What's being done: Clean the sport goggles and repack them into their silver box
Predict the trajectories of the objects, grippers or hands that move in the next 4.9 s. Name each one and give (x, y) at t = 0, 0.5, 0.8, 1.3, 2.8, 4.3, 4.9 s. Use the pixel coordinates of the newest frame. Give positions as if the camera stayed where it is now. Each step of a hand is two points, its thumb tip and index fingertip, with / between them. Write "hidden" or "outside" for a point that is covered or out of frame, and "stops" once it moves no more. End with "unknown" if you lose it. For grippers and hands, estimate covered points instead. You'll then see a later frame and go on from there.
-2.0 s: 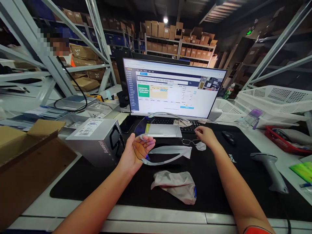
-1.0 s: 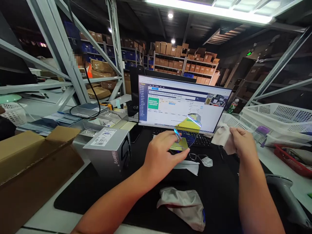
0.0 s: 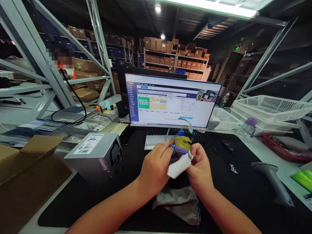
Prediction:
sport goggles with mirrored lens: (181, 143) (188, 151) (187, 151) (192, 152) (205, 190) (222, 184) (213, 160)
small beige cleaning cloth: (179, 166) (198, 145) (198, 145) (205, 145) (220, 172) (246, 180) (229, 177)
left hand: (180, 158)/(175, 153) (183, 160)/(183, 155) (183, 160)/(182, 156) (184, 164)/(184, 159) (204, 198)/(206, 187) (209, 202)/(208, 188) (212, 179)/(215, 164)
right hand: (177, 163)/(192, 156) (198, 145)/(206, 151) (194, 148)/(204, 152) (205, 145)/(213, 149) (218, 190)/(208, 172) (246, 184)/(247, 180) (294, 199)/(291, 190)

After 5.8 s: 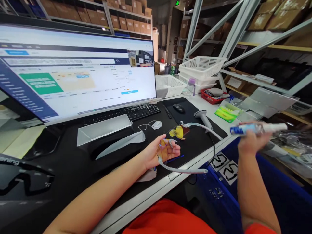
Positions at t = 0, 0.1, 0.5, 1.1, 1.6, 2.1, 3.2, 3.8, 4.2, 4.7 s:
sport goggles with mirrored lens: (173, 140) (170, 138) (168, 141) (169, 143) (157, 132) (156, 136) (160, 123) (157, 122) (155, 120) (160, 120)
small clear spray bottle: (238, 142) (241, 148) (184, 149) (174, 165) (189, 166) (167, 171) (238, 116) hidden hidden hidden
white paper tissue: hidden hidden hidden hidden hidden hidden hidden hidden (230, 97) (226, 92)
left hand: (168, 134)/(174, 145) (166, 132)/(171, 143) (164, 135)/(169, 145) (166, 136)/(170, 147) (157, 125)/(157, 128) (159, 130)/(160, 132) (165, 137)/(161, 131) (162, 134)/(157, 129) stops

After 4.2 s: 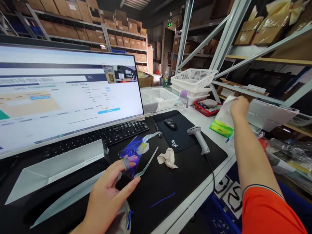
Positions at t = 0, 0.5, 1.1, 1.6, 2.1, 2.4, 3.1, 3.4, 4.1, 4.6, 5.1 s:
sport goggles with mirrored lens: (133, 153) (137, 155) (126, 164) (50, 212) (80, 189) (99, 167) (90, 156) (104, 155) (103, 151) (103, 152) (93, 153)
white paper tissue: (226, 112) (220, 108) (208, 99) (51, 167) (90, 149) (111, 132) (97, 180) (121, 175) (114, 162) (115, 173) (92, 169)
left hand: (136, 175)/(134, 164) (137, 177)/(135, 166) (123, 192)/(116, 176) (67, 208)/(74, 190) (94, 192)/(90, 181) (103, 185)/(96, 176) (96, 172)/(85, 165) (105, 180)/(92, 169) (100, 179)/(92, 171) (98, 178)/(89, 169) (82, 180)/(88, 173)

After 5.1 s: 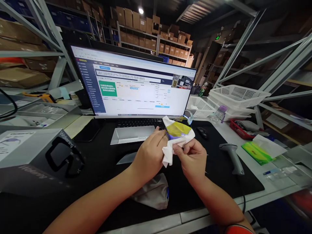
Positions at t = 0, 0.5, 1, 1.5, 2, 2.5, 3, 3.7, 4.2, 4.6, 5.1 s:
sport goggles with mirrored lens: (178, 132) (183, 130) (176, 137) (182, 138) (186, 156) (199, 117) (184, 127) (181, 127) (188, 134) (186, 128) (183, 128)
white paper tissue: (175, 141) (182, 138) (188, 135) (197, 130) (213, 139) (202, 127) (188, 140) (191, 142) (200, 136) (190, 139) (186, 145)
left hand: (171, 145)/(171, 143) (181, 154)/(176, 143) (179, 152)/(176, 144) (173, 149)/(172, 145) (168, 164)/(173, 152) (161, 134)/(159, 123) (174, 148)/(180, 148) (173, 145)/(168, 156) (181, 158)/(174, 162) (177, 150)/(173, 157) (173, 144)/(171, 152)
right hand: (173, 147)/(185, 156) (177, 145)/(188, 157) (181, 139)/(189, 142) (196, 133)/(201, 135) (219, 144)/(220, 141) (206, 131)/(212, 132) (179, 142)/(186, 138) (182, 145)/(188, 146) (203, 129)/(202, 130) (186, 140)/(188, 138) (172, 146)/(180, 141)

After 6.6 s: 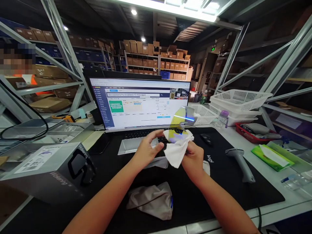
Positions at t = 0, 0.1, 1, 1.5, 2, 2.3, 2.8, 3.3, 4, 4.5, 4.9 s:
sport goggles with mirrored lens: (172, 129) (171, 128) (167, 139) (174, 140) (173, 145) (171, 143) (172, 149) (166, 143) (170, 156) (168, 162) (162, 157)
white paper tissue: (172, 154) (171, 154) (179, 146) (184, 142) (188, 142) (187, 145) (188, 141) (203, 148) (194, 142) (181, 169) (171, 158)
left hand: (167, 144)/(165, 134) (161, 140)/(157, 126) (161, 149)/(163, 130) (170, 154)/(177, 137) (168, 155)/(179, 137) (167, 154)/(175, 136) (160, 156)/(177, 138) (151, 149)/(164, 134) (155, 157)/(171, 143) (162, 156)/(169, 151) (162, 151)/(164, 154)

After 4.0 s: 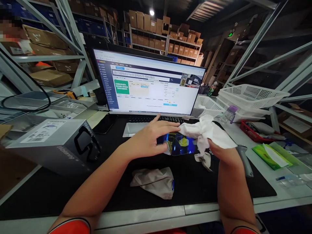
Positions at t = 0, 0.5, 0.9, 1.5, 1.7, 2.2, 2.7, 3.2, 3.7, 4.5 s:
sport goggles with mirrored lens: (179, 144) (176, 150) (170, 144) (175, 141) (174, 140) (176, 136) (171, 134) (174, 141) (172, 144) (181, 115)
white paper tissue: (207, 133) (189, 157) (179, 146) (192, 135) (194, 132) (197, 125) (216, 129) (185, 139) (189, 156) (179, 133)
left hand: (163, 143)/(181, 131) (171, 143)/(178, 139) (171, 138)/(173, 141) (167, 135)/(173, 132) (166, 133)/(171, 130) (164, 130)/(171, 127) (157, 126)/(167, 121) (166, 133)/(175, 131) (166, 134)/(174, 131) (166, 138)/(167, 114)
right hand: (198, 140)/(200, 139) (185, 161)/(195, 164) (177, 150)/(184, 155) (185, 147)/(203, 148) (185, 143)/(200, 143) (191, 129)/(202, 134) (216, 126)/(213, 116) (181, 144)/(180, 142) (185, 155)/(180, 156) (182, 125)/(180, 120)

